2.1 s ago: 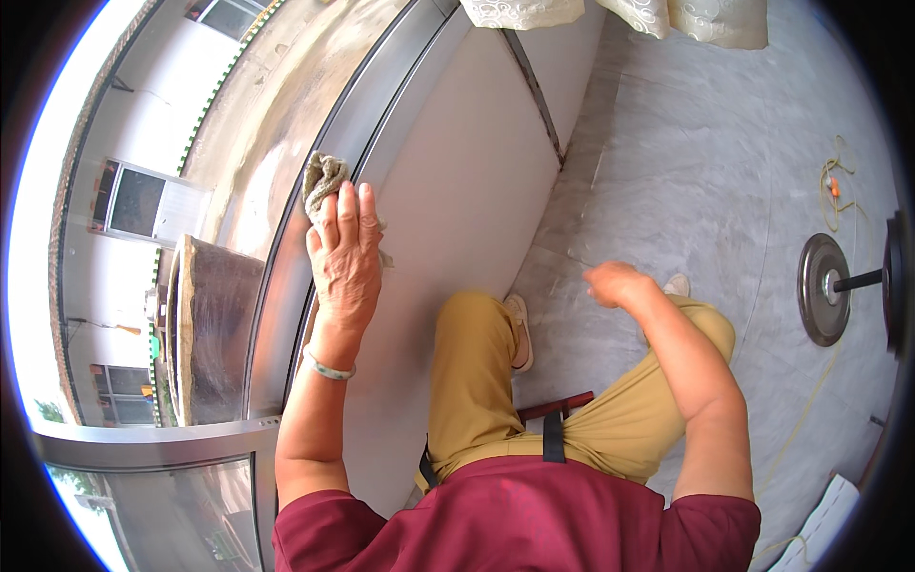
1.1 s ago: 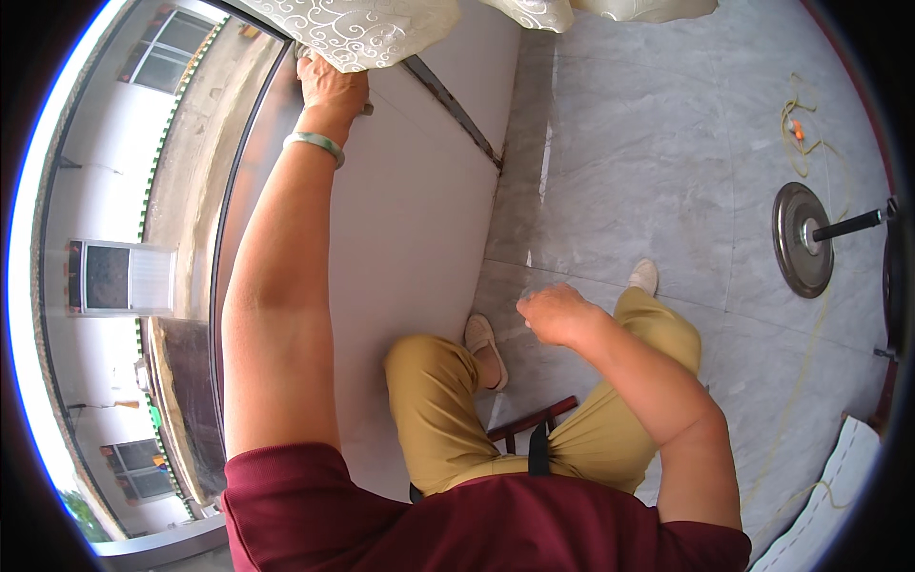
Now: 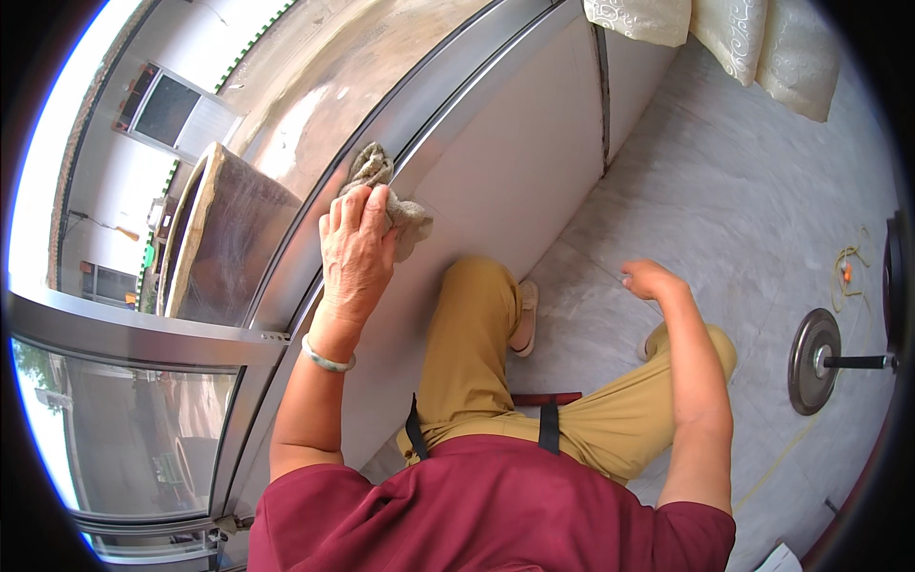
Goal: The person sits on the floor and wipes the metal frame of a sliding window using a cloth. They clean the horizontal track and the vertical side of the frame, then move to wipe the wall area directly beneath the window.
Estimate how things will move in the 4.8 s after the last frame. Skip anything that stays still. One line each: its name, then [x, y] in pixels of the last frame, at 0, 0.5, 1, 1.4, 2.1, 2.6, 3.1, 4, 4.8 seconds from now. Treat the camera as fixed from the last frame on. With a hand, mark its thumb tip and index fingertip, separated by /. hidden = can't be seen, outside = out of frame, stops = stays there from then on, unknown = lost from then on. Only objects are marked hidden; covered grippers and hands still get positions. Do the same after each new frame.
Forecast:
gray-beige cleaning cloth: [383, 194] [308, 300] [314, 299] [326, 277] [452, 123] [518, 59] [565, 35] [505, 66] [322, 290]
left hand: [390, 233]/[386, 188] [327, 345]/[311, 303] [328, 328]/[314, 286] [340, 303]/[324, 264] [451, 144]/[449, 99] [513, 67]/[508, 36] [563, 22]/[555, 12] [506, 87]/[506, 50] [331, 317]/[315, 288]
right hand: [625, 281]/[624, 272] [620, 279]/[619, 269] [610, 294]/[613, 288] [605, 297]/[603, 291] [598, 304]/[588, 295] [593, 306]/[587, 303] [592, 313]/[587, 307] [621, 282]/[622, 277] [626, 287]/[627, 280]

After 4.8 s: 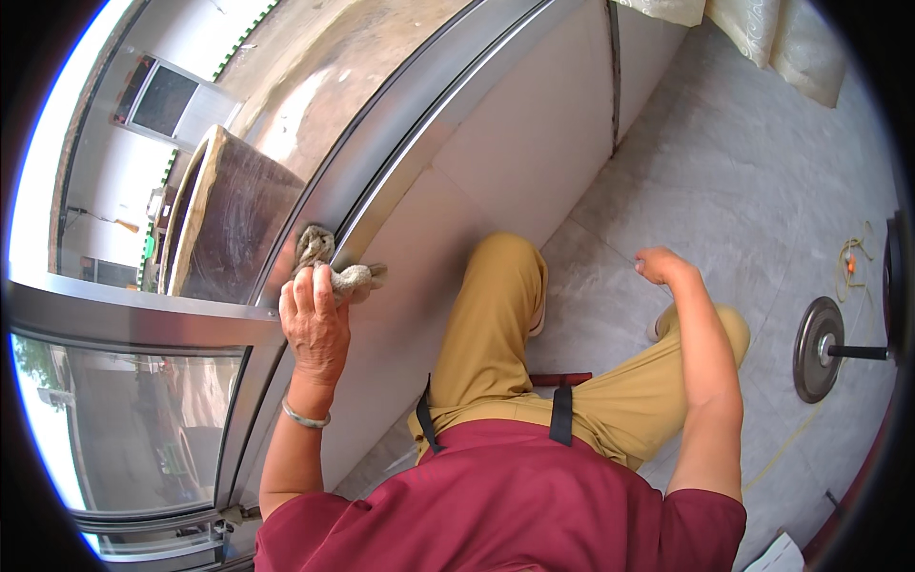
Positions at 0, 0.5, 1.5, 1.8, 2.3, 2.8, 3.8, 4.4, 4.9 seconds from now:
gray-beige cleaning cloth: [332, 266] [329, 268] [518, 42] [552, 20] [570, 17] [586, 15] [403, 156] [320, 279] [400, 168]
left hand: [340, 295]/[325, 264] [340, 293]/[324, 256] [513, 57]/[513, 21] [545, 23]/outside [592, 0]/outside outside [415, 184]/[397, 149] [337, 311]/[318, 279] [414, 193]/[397, 152]
right hand: [638, 267]/[638, 260] [624, 279]/[627, 274] [604, 285]/[597, 280] [604, 290]/[599, 285] [598, 288]/[593, 283] [617, 272]/[610, 268] [632, 266]/[633, 259] [635, 271]/[636, 264] [593, 255]/[587, 238]

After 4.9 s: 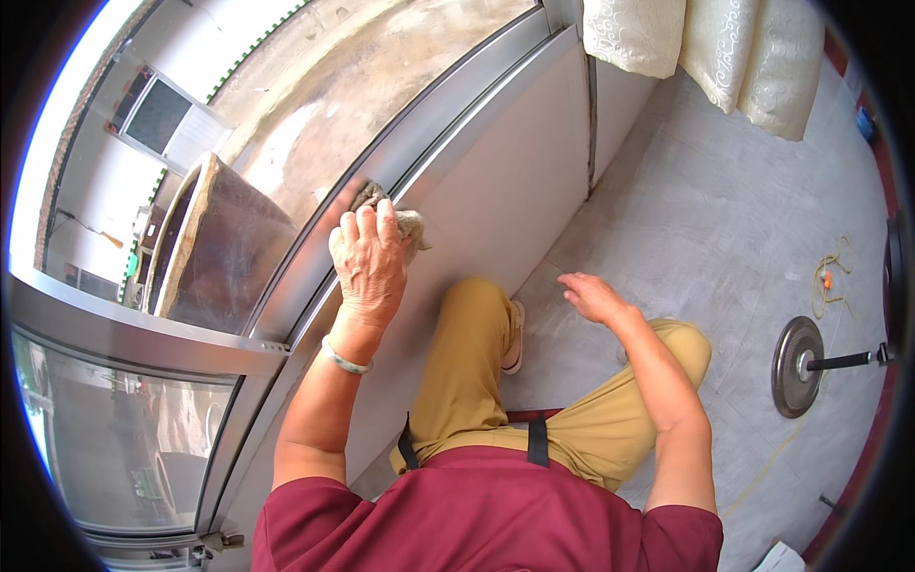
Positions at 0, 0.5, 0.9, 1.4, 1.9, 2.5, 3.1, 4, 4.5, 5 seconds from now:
gray-beige cleaning cloth: [389, 214] [374, 209] [374, 209] [485, 99] [559, 39] [532, 68] [407, 182] [324, 298] [317, 298] [328, 265]
left hand: [401, 238]/[387, 199] [348, 304]/[319, 281] [272, 337]/[231, 358] [269, 350]/[246, 356] [261, 367]/[243, 363] [269, 347]/[258, 348] [276, 356]/[272, 353] [258, 384]/[255, 384] [258, 379]/[259, 377] [369, 341]/[345, 301]
right hand: [567, 295]/[561, 279] [360, 254]/[359, 221] [373, 233]/[369, 224] [489, 92]/[489, 91] [563, 24]/[562, 26] [527, 54]/[536, 56] [398, 177]/[411, 170] [317, 308]/[320, 284] [320, 357]/[296, 342] [335, 323]/[326, 315]

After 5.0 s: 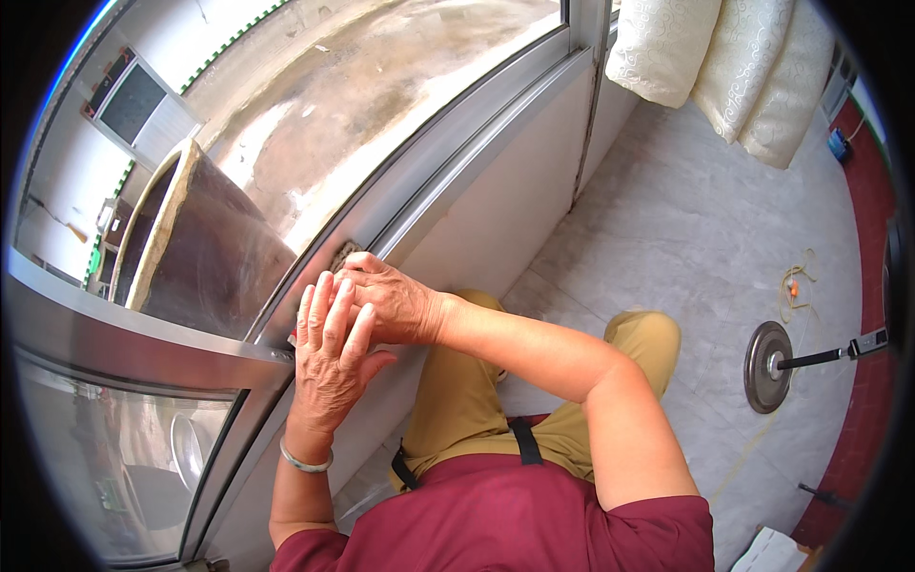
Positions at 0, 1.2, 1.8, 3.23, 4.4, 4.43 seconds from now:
gray-beige cleaning cloth: [340, 263] [488, 140] [551, 97] [515, 112] [329, 319] [330, 317]
left hand: [384, 348]/[370, 303] [497, 155]/[498, 109] [569, 73]/[557, 59] [517, 130]/[515, 104] [337, 348]/[312, 302] [337, 343]/[312, 300]
right hand: [347, 327]/[337, 319] [561, 303]/[565, 303] [569, 318]/[565, 314] [578, 300]/[579, 295] [578, 321]/[581, 320] [577, 321]/[579, 320]

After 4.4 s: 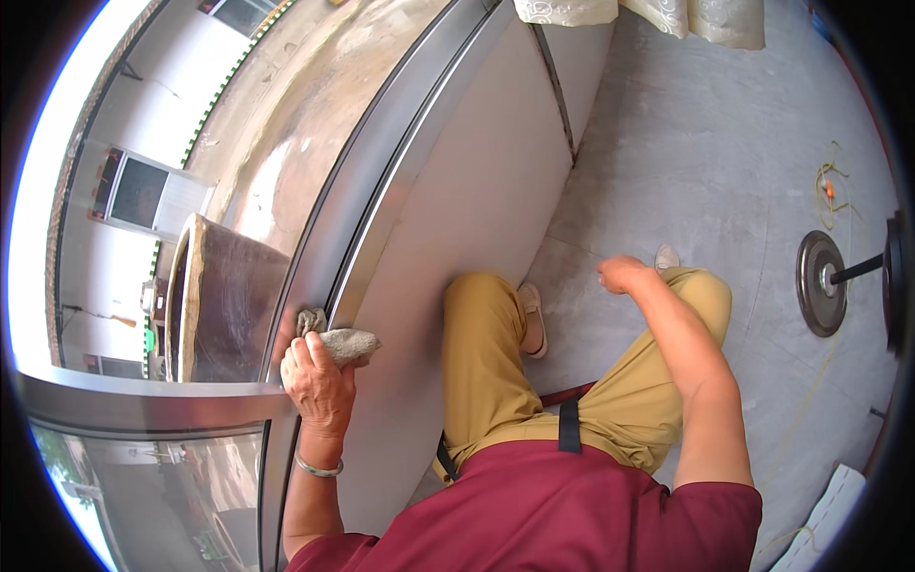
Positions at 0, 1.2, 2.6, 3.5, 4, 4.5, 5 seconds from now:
gray-beige cleaning cloth: [335, 340] [477, 67] [449, 13] [425, 30] [444, 19] [521, 82] [541, 136]
left hand: [349, 361]/[312, 330] [475, 73]/[454, 54] [459, 20]/[434, 5] [433, 31]/[410, 11] [450, 19]/[429, 5] [521, 101]/[527, 82] [536, 148]/[532, 129]
right hand: [601, 281]/[605, 278] [594, 293]/[589, 293] [686, 274]/[688, 267] [697, 300]/[696, 290] [693, 298]/[694, 286] [647, 182]/[643, 174] [555, 103]/[539, 108]

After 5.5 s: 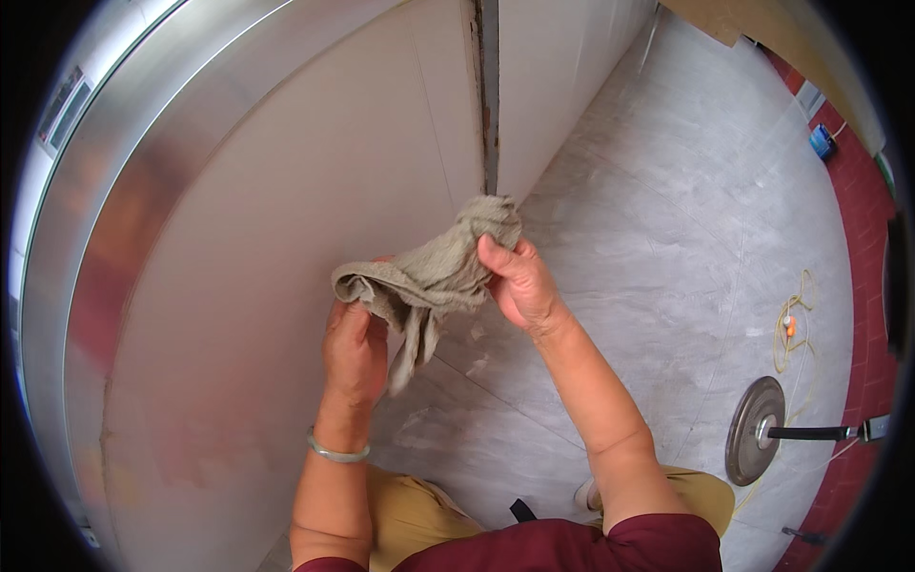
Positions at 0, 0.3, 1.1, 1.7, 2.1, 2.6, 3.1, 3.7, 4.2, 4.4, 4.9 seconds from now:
gray-beige cleaning cloth: [429, 277] [505, 183] [378, 76] [461, 231] [444, 175] [336, 353] [438, 159] [389, 213] [293, 425] [309, 373] [462, 153]
left hand: [362, 287]/[380, 257] [321, 309]/[313, 277] [294, 334]/[289, 318] [265, 395]/[256, 378] [455, 492]/[441, 465] [380, 472]/[364, 451] outside outside [415, 555]/[399, 536] [454, 514]/[448, 491] [449, 540]/[436, 512]
right hand: [485, 235]/[459, 224] [558, 156]/[520, 144] [339, 116]/[358, 47] [455, 226]/[459, 214] [423, 186]/[440, 167] [329, 369]/[303, 369] [422, 166]/[439, 120] [362, 221]/[391, 171] [297, 450]/[297, 450] [308, 390]/[285, 389] [442, 146]/[451, 129]

